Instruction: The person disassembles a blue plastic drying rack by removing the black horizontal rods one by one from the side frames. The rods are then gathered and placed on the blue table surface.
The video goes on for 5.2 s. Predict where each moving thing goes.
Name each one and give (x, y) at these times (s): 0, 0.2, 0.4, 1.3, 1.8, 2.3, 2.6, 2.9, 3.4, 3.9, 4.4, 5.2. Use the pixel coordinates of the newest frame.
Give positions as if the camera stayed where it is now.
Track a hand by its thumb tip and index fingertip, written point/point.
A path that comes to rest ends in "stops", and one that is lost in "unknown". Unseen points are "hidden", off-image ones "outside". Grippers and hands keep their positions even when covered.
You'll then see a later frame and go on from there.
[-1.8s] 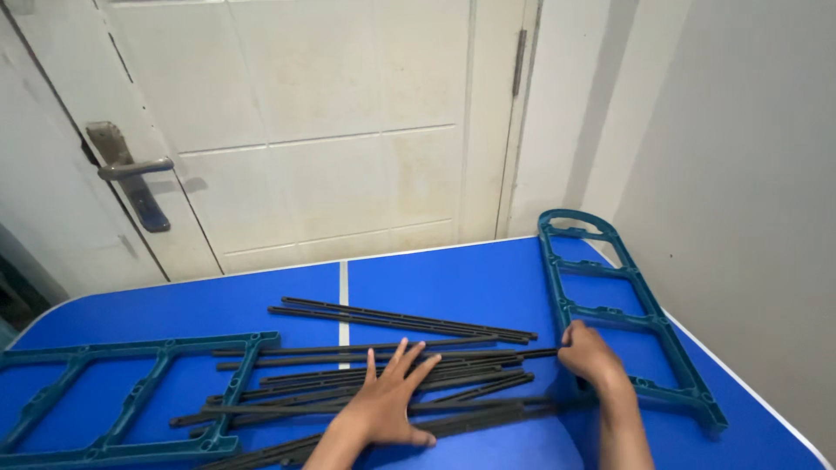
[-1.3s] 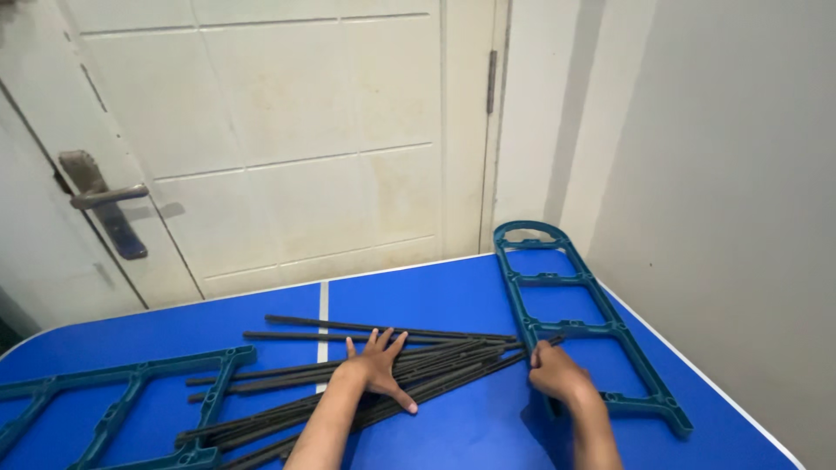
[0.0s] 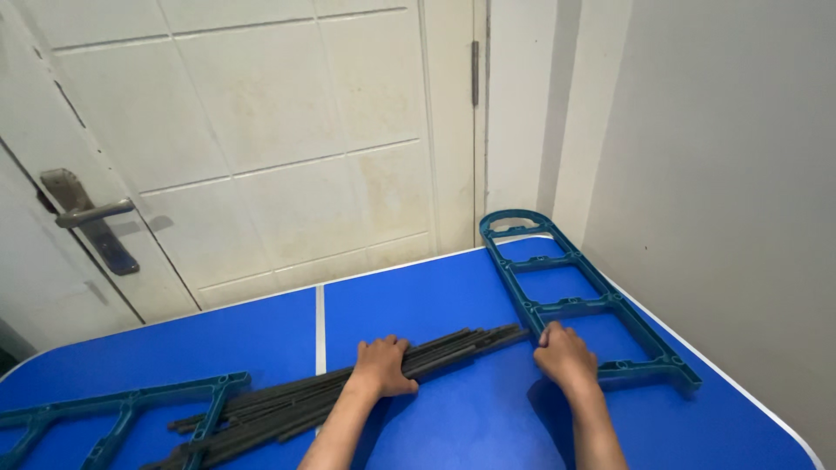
bundle of black rods: (355, 388) (351, 389) (350, 387) (375, 316) (384, 219) (365, 239) (373, 266) (375, 267) (403, 251) (351, 287) (303, 395) (282, 416)
teal plastic rack side frame: (572, 300) (573, 301) (573, 300) (550, 320) (548, 322) (548, 322) (548, 322) (548, 322) (548, 322) (548, 322) (548, 322) (498, 339)
left hand: (412, 391)/(406, 348) (405, 380)/(402, 356) (402, 374)/(399, 351) (419, 301)/(407, 273) (413, 177)/(399, 158) (380, 215)/(374, 205) (397, 273)/(387, 265) (405, 284)/(394, 279) (432, 287)/(420, 274) (378, 284)/(375, 291) (317, 367)/(310, 380) (281, 376)/(251, 356)
right hand: (546, 352)/(545, 342) (547, 351)/(548, 339) (550, 347)/(551, 334) (489, 356)/(493, 342) (413, 397)/(422, 331) (391, 418)/(399, 351) (391, 421)/(401, 353) (391, 426)/(402, 357) (395, 403)/(399, 379) (375, 440)/(384, 409) (400, 394)/(401, 370) (464, 381)/(464, 351)

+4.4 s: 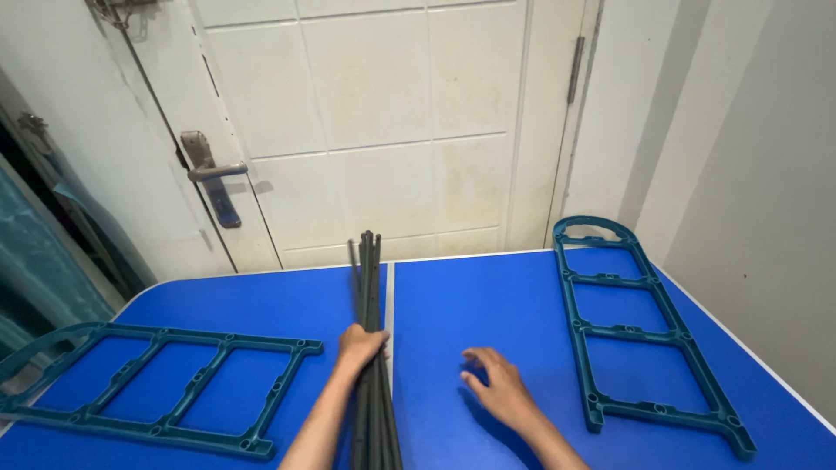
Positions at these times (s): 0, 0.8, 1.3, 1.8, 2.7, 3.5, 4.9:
bundle of black rods: (371, 355) (349, 369) (358, 371) (352, 370) (344, 374) stops
teal plastic rack side frame: (628, 330) (577, 341) (560, 343) (565, 348) (519, 352) (450, 358) (456, 326)
single black rod: hidden hidden hidden hidden hidden (385, 318) (467, 250)
left hand: (386, 332)/(377, 343) (352, 334)/(329, 311) (379, 348)/(361, 315) (368, 348)/(359, 320) (377, 364)/(357, 363) (385, 316)/(393, 316) (439, 343)/(441, 320)
right hand: (464, 374)/(467, 351) (527, 376)/(531, 347) (523, 388)/(522, 348) (520, 383)/(529, 363) (470, 380)/(479, 363) (420, 399)/(422, 395) (449, 363)/(438, 349)

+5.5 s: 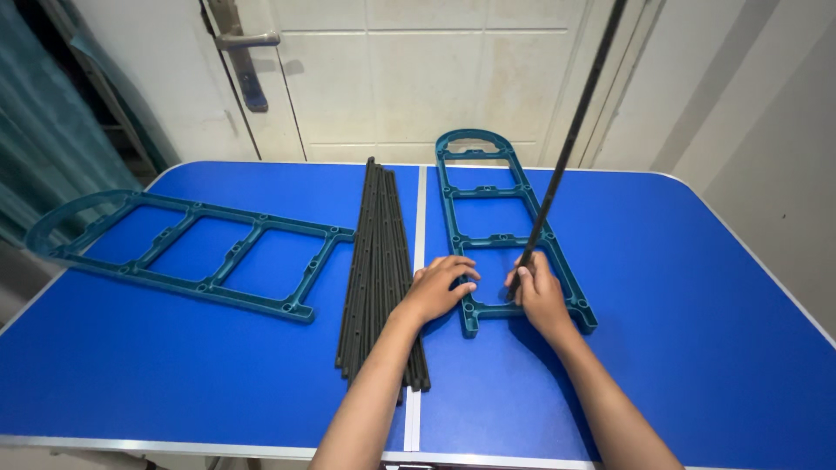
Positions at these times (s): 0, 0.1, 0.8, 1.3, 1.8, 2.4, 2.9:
single black rod: (566, 154) (565, 158) (589, 154) (554, 159) (525, 156) (498, 153) (482, 151)
left hand: (474, 289)/(476, 281) (473, 290)/(475, 281) (466, 286)/(470, 262) (465, 286)/(469, 265) (449, 270)/(458, 257) (458, 272)/(463, 253) (465, 266)/(459, 258)
right hand: (521, 266)/(517, 263) (522, 266)/(518, 264) (504, 277)/(498, 271) (486, 287)/(480, 277) (483, 294)/(475, 286) (471, 284)/(465, 273) (472, 298)/(477, 286)

